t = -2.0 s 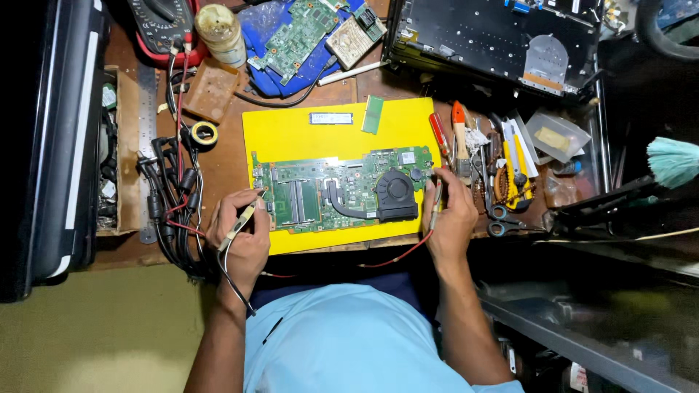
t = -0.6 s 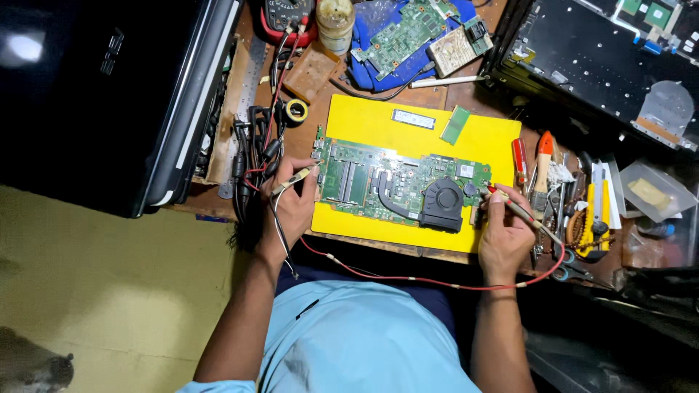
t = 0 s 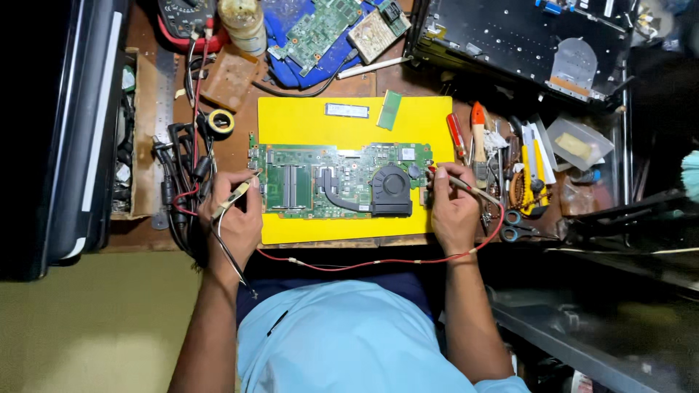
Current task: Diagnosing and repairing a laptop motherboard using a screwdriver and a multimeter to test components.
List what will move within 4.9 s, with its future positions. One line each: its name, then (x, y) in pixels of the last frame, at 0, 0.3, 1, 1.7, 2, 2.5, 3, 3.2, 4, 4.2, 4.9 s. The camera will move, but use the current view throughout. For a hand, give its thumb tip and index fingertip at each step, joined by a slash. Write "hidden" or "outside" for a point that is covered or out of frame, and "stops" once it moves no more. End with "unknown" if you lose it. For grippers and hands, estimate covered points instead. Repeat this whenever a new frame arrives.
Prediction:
black-lead multimeter probe with taped handle: (236, 195) (242, 198) (242, 197) (242, 197) (242, 197) (242, 199) (335, 212) (395, 217) stops
left hand: (252, 182)/(248, 179) (255, 183)/(251, 180) (255, 183)/(250, 182) (255, 184)/(250, 181) (254, 184)/(249, 181) (253, 183)/(249, 183) (349, 189)/(353, 188) (413, 203)/(415, 192) (417, 211)/(416, 203) stops
right hand: (443, 170)/(439, 166) (444, 172)/(438, 171) (440, 171)/(435, 173) (432, 169)/(428, 172) (439, 167)/(434, 172) (436, 170)/(430, 175) (449, 178)/(443, 180) (445, 178)/(439, 181) stops

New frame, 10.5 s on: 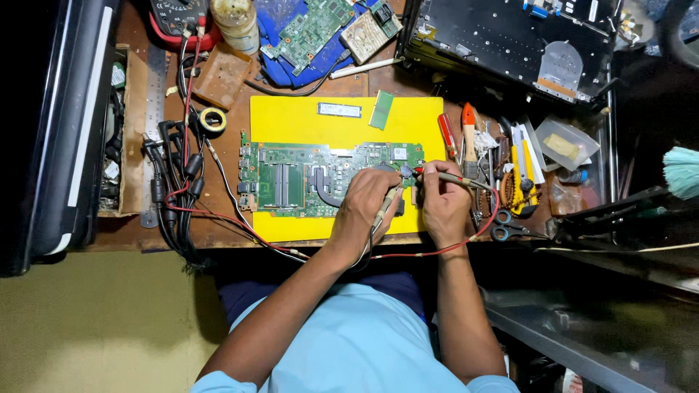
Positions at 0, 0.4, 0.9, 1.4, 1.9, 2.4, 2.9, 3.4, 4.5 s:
black-lead multimeter probe with taped handle: (386, 204) (387, 201) (387, 165) (387, 166) (384, 168) (394, 181) (388, 172) (388, 161) (394, 143)
left hand: (400, 191)/(400, 184) (402, 189)/(402, 181) (407, 160)/(408, 151) (408, 163)/(410, 155) (404, 165)/(404, 157) (407, 172)/(407, 167) (405, 164)/(404, 157) (407, 160)/(405, 153) (407, 149)/(401, 152)
right hand: (432, 165)/(426, 169) (429, 154)/(426, 155) stops

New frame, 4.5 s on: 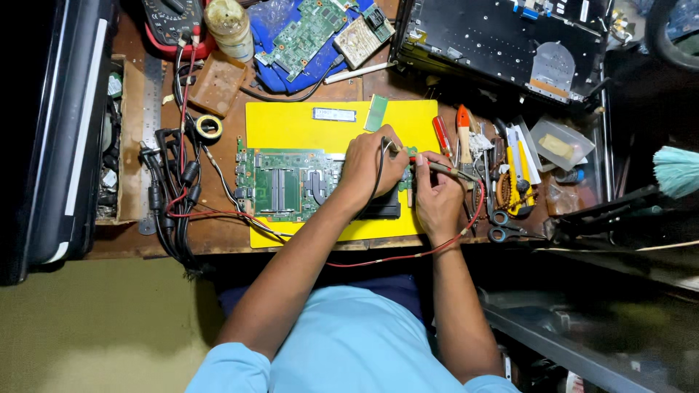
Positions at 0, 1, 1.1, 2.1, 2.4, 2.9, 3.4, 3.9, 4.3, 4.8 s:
black-lead multimeter probe with taped handle: (389, 146) (391, 145) (391, 144) (335, 176) stops
red multimeter probe with taped handle: (440, 168) (441, 167) (441, 166) (400, 169) (395, 171) (395, 171) (396, 174) (396, 172) (396, 172) (406, 169)
left hand: (402, 153)/(396, 156) (403, 149)/(397, 153) (403, 150)/(397, 154) (351, 164)/(349, 159) stops
right hand: (420, 157)/(418, 156) (420, 158)/(417, 156) (423, 157)/(418, 156) (377, 158)/(377, 150) (377, 160)/(374, 157) (377, 160)/(376, 158) (377, 160)/(376, 159) (376, 158)/(374, 158) (374, 159)/(373, 158) (385, 158)/(383, 156)

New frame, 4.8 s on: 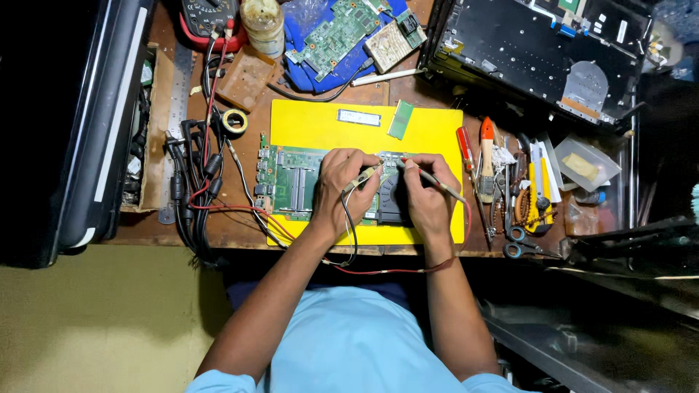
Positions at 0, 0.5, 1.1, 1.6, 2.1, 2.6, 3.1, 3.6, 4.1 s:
red multimeter probe with taped handle: (430, 178) (427, 174) (431, 162) (432, 153) (432, 167) stops

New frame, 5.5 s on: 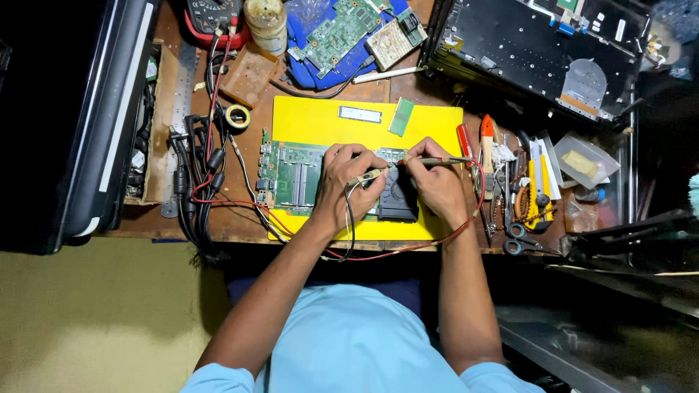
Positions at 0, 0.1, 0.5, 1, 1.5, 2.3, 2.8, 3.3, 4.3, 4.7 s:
black-lead multimeter probe with taped handle: (368, 176) (368, 176) (368, 174) (370, 174) (344, 175) (329, 200) (353, 202) (353, 200) (354, 195) (353, 195)
red multimeter probe with taped handle: (434, 162) (432, 161) (432, 161) (434, 163) (459, 169) (405, 199) (406, 204) (391, 214) (399, 209) (402, 207)
left hand: (384, 173)/(382, 169) (385, 173)/(382, 170) (384, 172)/(383, 169) (385, 173)/(385, 168) (365, 167)/(365, 162) (348, 188)/(341, 185) (371, 192)/(366, 187) (369, 192)/(366, 187) (371, 188)/(366, 183) (371, 186)/(366, 181)
right hand: (405, 157)/(406, 162) (405, 156)/(406, 161) (404, 156)/(407, 162) (406, 158)/(407, 163) (431, 157)/(428, 157) (383, 186)/(385, 182) (389, 186)/(390, 186) (382, 190)/(384, 192) (386, 186)/(388, 188) (389, 185)/(389, 186)

